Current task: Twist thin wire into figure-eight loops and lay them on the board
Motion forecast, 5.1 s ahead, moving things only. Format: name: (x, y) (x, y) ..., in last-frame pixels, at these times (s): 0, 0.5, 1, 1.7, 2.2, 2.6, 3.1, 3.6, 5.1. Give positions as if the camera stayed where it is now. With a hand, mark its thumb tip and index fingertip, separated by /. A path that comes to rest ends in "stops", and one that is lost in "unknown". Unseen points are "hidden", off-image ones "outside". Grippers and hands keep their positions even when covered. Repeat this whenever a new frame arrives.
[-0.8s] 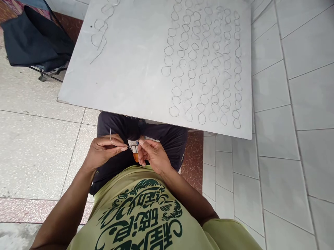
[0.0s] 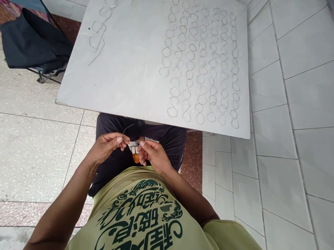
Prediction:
thin metal wire piece: (128, 139) (129, 141) (130, 142) (130, 146) (131, 143) (129, 141) (130, 143) (130, 146) (133, 143)
left hand: (124, 140)/(128, 140) (132, 146)/(131, 153) (135, 148)/(133, 156) (135, 150)/(133, 158) (134, 147)/(133, 154) (132, 143)/(133, 150) (129, 139)/(131, 141) (131, 139)/(132, 140) (132, 136)/(133, 139)
right hand: (141, 142)/(138, 151) (143, 143)/(143, 137) (136, 141)/(135, 145) (133, 144)/(134, 147) (137, 141)/(134, 144) (135, 137)/(134, 140) (135, 144)/(134, 147) (135, 147)/(133, 148) (140, 146)/(137, 151)

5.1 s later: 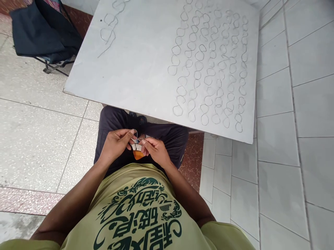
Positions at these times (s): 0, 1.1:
thin metal wire piece: (136, 138) (155, 89)
left hand: (136, 131)/(137, 134) (154, 89)/(154, 92)

